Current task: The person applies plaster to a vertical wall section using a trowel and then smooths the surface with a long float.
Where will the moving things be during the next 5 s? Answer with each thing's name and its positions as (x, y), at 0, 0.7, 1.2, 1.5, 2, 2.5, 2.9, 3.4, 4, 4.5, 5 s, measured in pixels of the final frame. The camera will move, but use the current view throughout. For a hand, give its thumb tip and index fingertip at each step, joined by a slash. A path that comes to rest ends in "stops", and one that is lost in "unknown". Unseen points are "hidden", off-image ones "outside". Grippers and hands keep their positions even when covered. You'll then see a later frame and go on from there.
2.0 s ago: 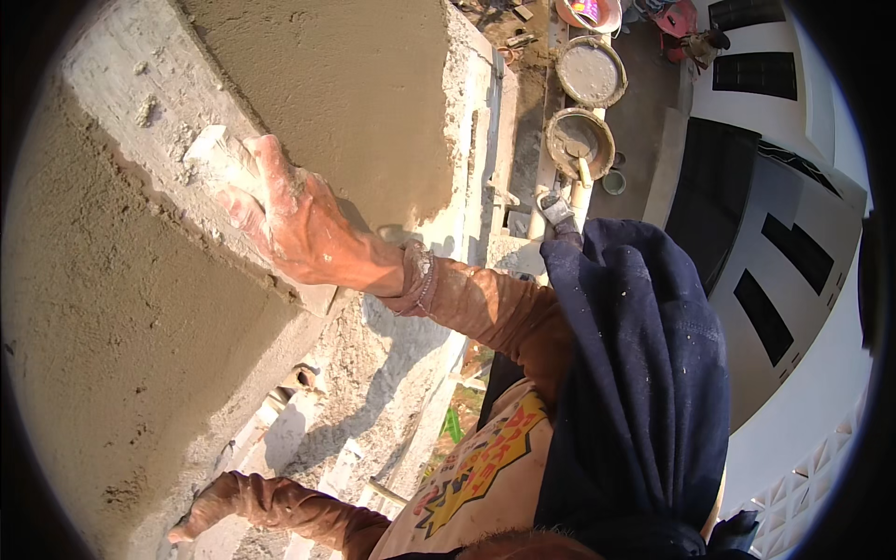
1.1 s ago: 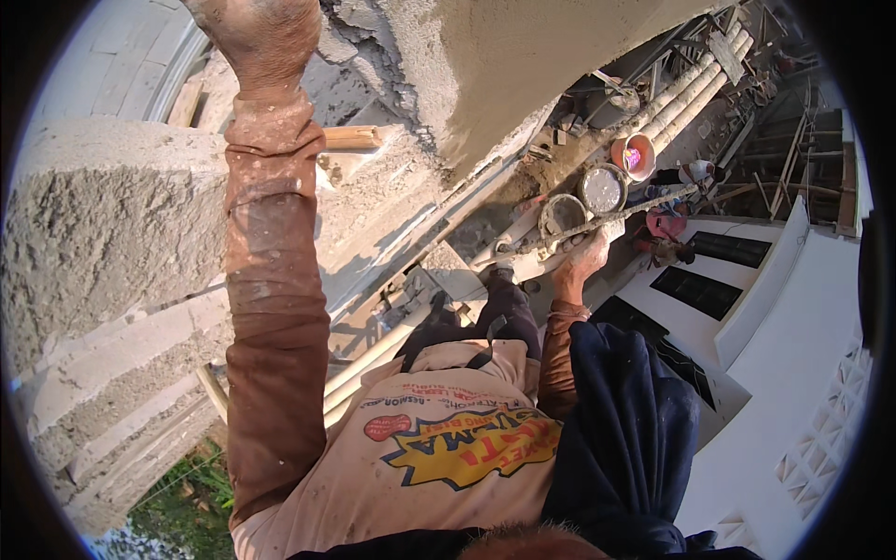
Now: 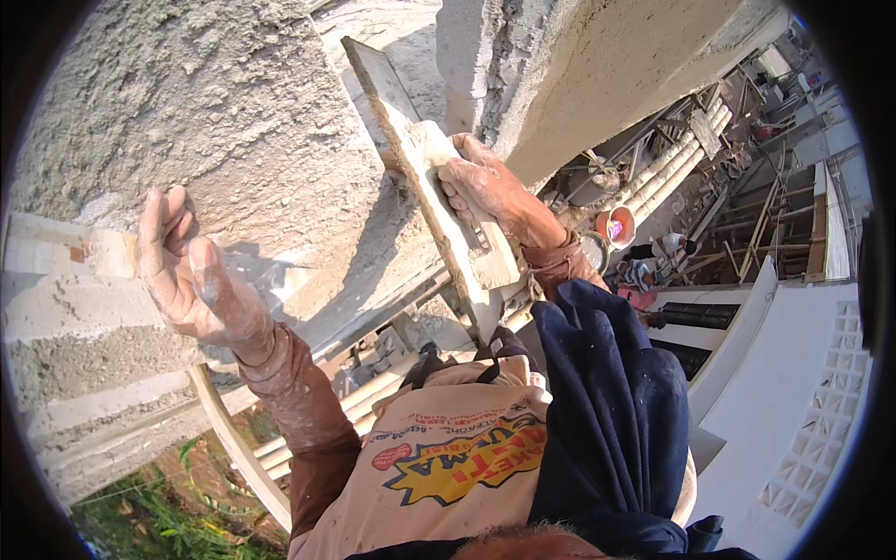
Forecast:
long wooden plastering float: (427, 189) (442, 147) (458, 149) stops
steel trowel with wooden handle: (567, 293) (567, 293) (567, 293) (567, 293) (567, 293) (565, 289) (561, 289) (546, 295) (531, 276) (582, 290) (536, 271)
mortar bucket with wire handle: (591, 252) (591, 252) (591, 252) (591, 252) (591, 252) (588, 248) (588, 239) (578, 252) (566, 247) (523, 273) (487, 281)
left hand: (214, 223)/(172, 178) (247, 216)/(223, 171) (467, 290)/(470, 272) (440, 305)/(437, 293) (440, 309)/(440, 303) (480, 294)/(481, 290) (548, 285)/(533, 273) (522, 285)/(520, 278) (501, 274)/(494, 271) (457, 295)/(450, 293) (426, 301)/(419, 301)
right hand: (472, 153)/(473, 154) (425, 113)/(426, 104) (580, 306)/(577, 304) (557, 343)/(557, 346) (553, 301)/(557, 307) (558, 303)/(566, 303) (565, 313)/(569, 305) (538, 320)/(546, 316) (518, 314)/(522, 308) (547, 316)/(551, 310) (504, 305)/(501, 300)

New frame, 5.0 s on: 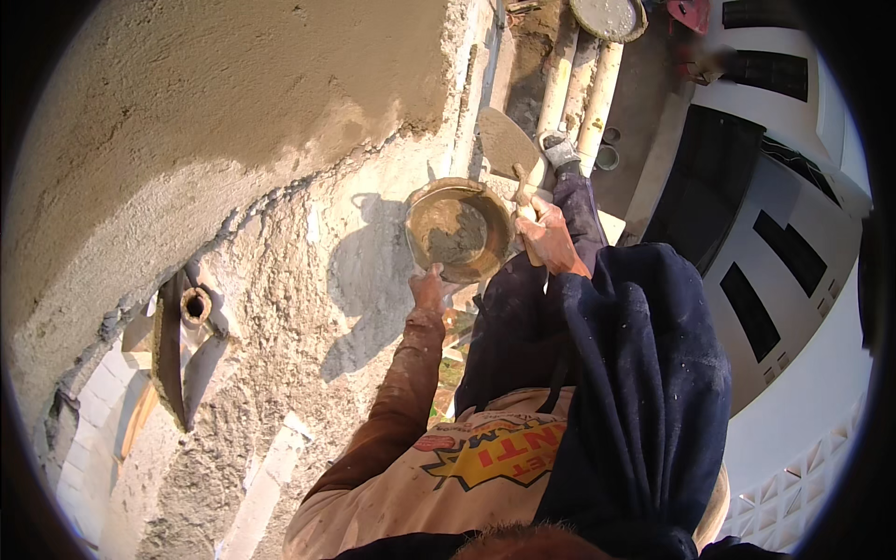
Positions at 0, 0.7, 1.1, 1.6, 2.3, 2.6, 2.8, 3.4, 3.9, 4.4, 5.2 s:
steel trowel with wooden handle: (512, 157) (480, 230) (572, 174) (323, 272) (458, 293) (447, 343) (370, 409) (162, 396) (452, 282) (440, 348) hidden
mortar bucket with wire handle: (459, 230) (480, 221) (448, 226) (436, 256) (458, 278) (436, 270) (416, 276) (404, 316) (428, 331) (451, 351) (449, 186)
left hand: (442, 262)/(439, 261) (450, 251)/(448, 241) (427, 255)/(430, 247) (413, 282)/(411, 274) (420, 290)/(409, 267) (405, 286)/(404, 269) (400, 288)/(396, 272) (395, 320)/(389, 300) (408, 323)/(386, 291) (418, 341)/(386, 306) (412, 245)/(413, 234)
right hand: (516, 220)/(511, 212) (510, 277)/(512, 270) (574, 255)/(558, 220) (391, 363)/(377, 308) (507, 279)/(509, 263) (486, 352)/(478, 338) (480, 400)/(439, 364) (404, 392)/(358, 322) (499, 303)/(510, 287) (478, 355)/(485, 338) outside

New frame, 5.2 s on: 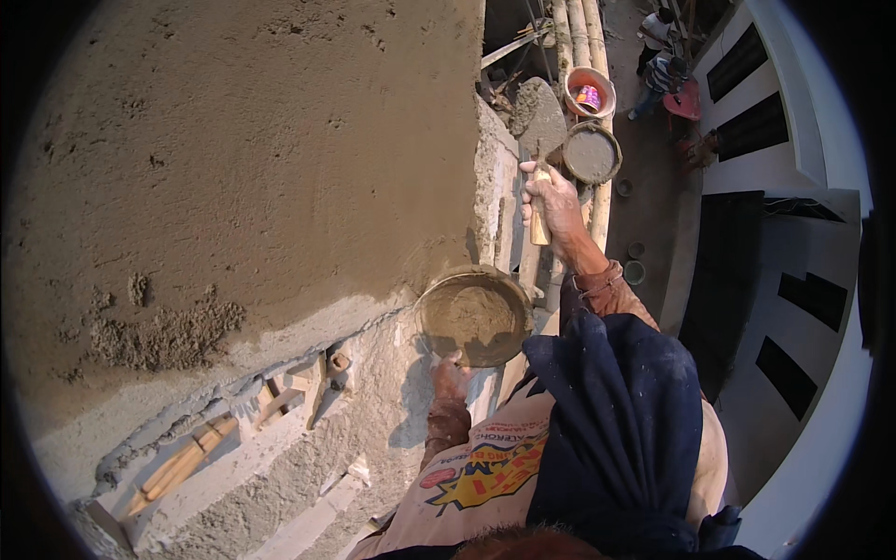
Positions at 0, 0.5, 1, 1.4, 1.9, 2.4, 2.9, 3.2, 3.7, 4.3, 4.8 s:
steel trowel with wooden handle: (539, 129) (436, 136) (434, 92) (502, 246) (513, 247) (496, 242) outside (396, 58) (382, 34) (354, 72) (384, 67)
mortar bucket with wire handle: (473, 316) (479, 309) (484, 290) (488, 263) (501, 239) (493, 226) (484, 232) (485, 244) (494, 250) stops
left hand: (453, 355)/(454, 349) (465, 341)/(468, 341) (467, 324)/(469, 327) (469, 298)/(466, 291) (477, 277)/(458, 265) (468, 265)/(470, 262) (464, 276)/(461, 273) (478, 277)/(482, 276) (477, 288)/(481, 288) (470, 285)/(477, 286) (477, 289)/(481, 290)
right hand: (529, 185)/(522, 173) (449, 179)/(438, 174) (447, 104)/(441, 118) (530, 242)/(537, 245) (520, 278)/(526, 279) (531, 278)/(535, 285) (528, 77)/(517, 63) (428, 119)/(428, 98) (415, 45)/(409, 64) (377, 108)/(383, 137) (409, 84)/(411, 104)

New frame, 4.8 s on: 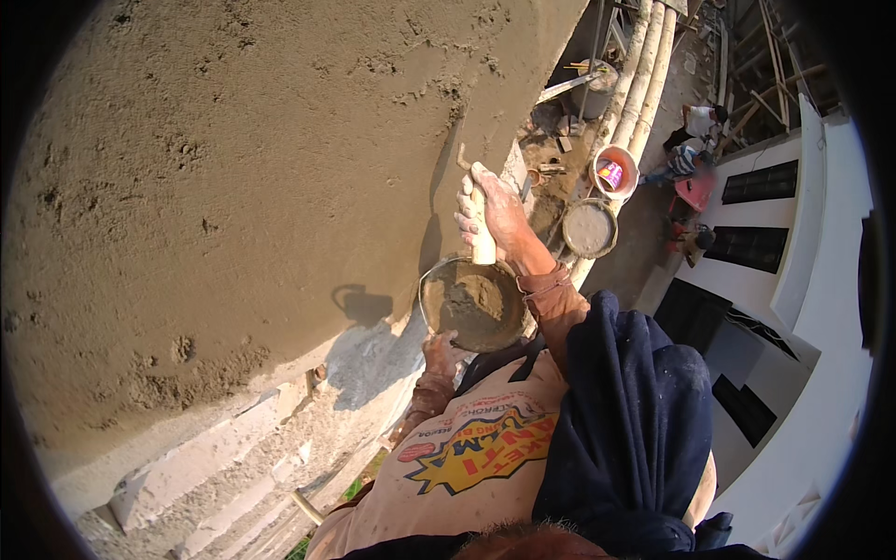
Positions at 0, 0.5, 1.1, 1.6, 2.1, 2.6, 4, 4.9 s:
steel trowel with wooden handle: (461, 137) (445, 135) (382, 126) (461, 118) (348, 163) (504, 273) (503, 273) (536, 246)
mortar bucket with wire handle: (473, 304) (470, 305) (477, 304) (475, 303) (475, 300) (499, 280) (509, 258) (520, 234)
left hand: (451, 331)/(453, 329) (452, 332)/(452, 328) (455, 329)/(458, 328) (452, 334)/(454, 330) (450, 326)/(453, 323) (467, 307)/(457, 284) (475, 284)/(469, 266) (502, 249)/(500, 243)
right hand: (477, 168)/(471, 189) (470, 171)/(465, 194) (421, 176)/(421, 206) (467, 142)/(461, 163) (394, 232)/(404, 250) (523, 313)/(533, 311) (514, 306)/(524, 302) (618, 200)/(625, 200)

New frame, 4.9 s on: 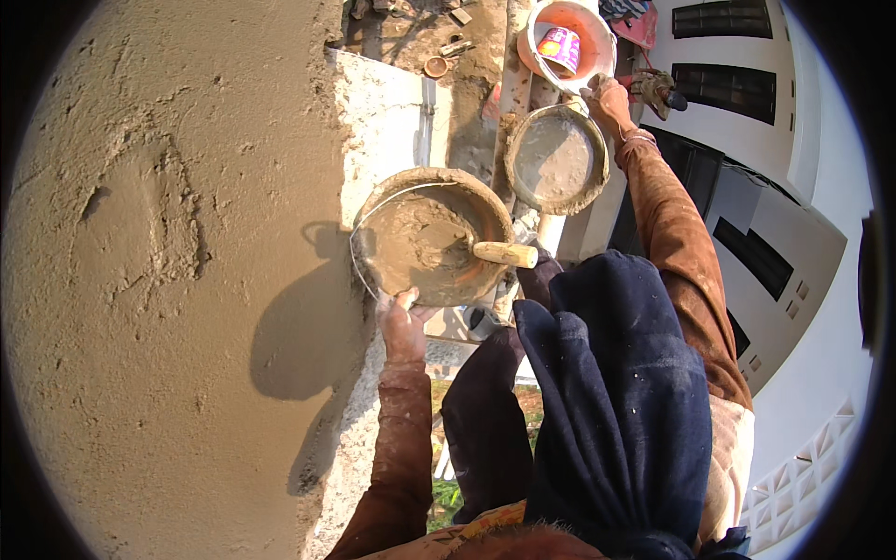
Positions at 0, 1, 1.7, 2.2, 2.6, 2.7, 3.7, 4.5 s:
steel trowel with wooden handle: (469, 249) (465, 191) (488, 166) (475, 187) (464, 235) (474, 253) (445, 399) (434, 456)
mortar bucket with wire handle: (433, 238) (428, 182) (464, 157) (452, 179) (439, 227) (450, 243) (435, 394) (424, 434)
purple and pink plastic cup: (559, 50) (570, 61) (534, 77) (574, 47) (547, 51) stops
left hand: (412, 290)/(405, 270) (417, 230)/(423, 223) (451, 217)/(447, 205) (436, 229)/(445, 224) (425, 275)/(435, 271) (429, 298)/(424, 289) (420, 445)/(420, 418) (420, 483)/(420, 460)
right hand: (581, 89)/(591, 86) (595, 62)/(602, 69) (558, 117)/(573, 122) (588, 70)/(589, 71) (562, 98)/(566, 98) (523, 227)/(532, 208) (488, 421)/(475, 390) (485, 458)/(476, 463)

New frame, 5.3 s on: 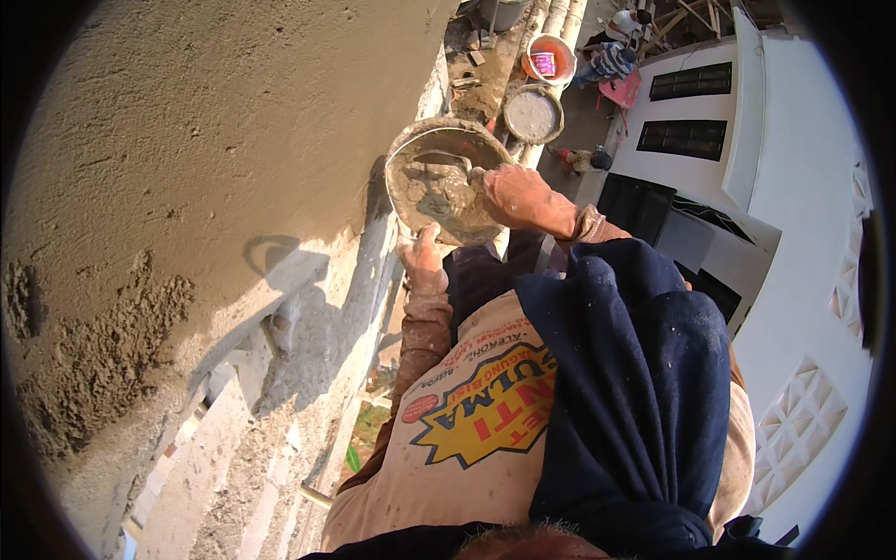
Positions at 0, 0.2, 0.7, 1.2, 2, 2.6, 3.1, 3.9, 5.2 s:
steel trowel with wooden handle: (448, 174) (460, 160) (440, 216) (462, 171) (502, 107) (536, 31) outside (480, 113) (492, 99)
mortar bucket with wire handle: (448, 181) (456, 180) (440, 207) (465, 170) (484, 107) (469, 93) (442, 138) (487, 110) (499, 90)
left hand: (432, 226)/(417, 210) (441, 224)/(429, 210) (424, 254)/(414, 237) (444, 214)/(428, 193) (460, 132)/(446, 113) (453, 115)/(447, 109) (453, 161)/(446, 152) (461, 124)/(451, 115) (474, 109)/(470, 107)
right hand: (490, 199)/(496, 189) (495, 193)/(492, 188) (478, 243)/(477, 238) (492, 203)/(503, 200) (530, 151)/(524, 139) (540, 68)/(533, 63) outside (497, 134)/(493, 137) (509, 121)/(514, 118)

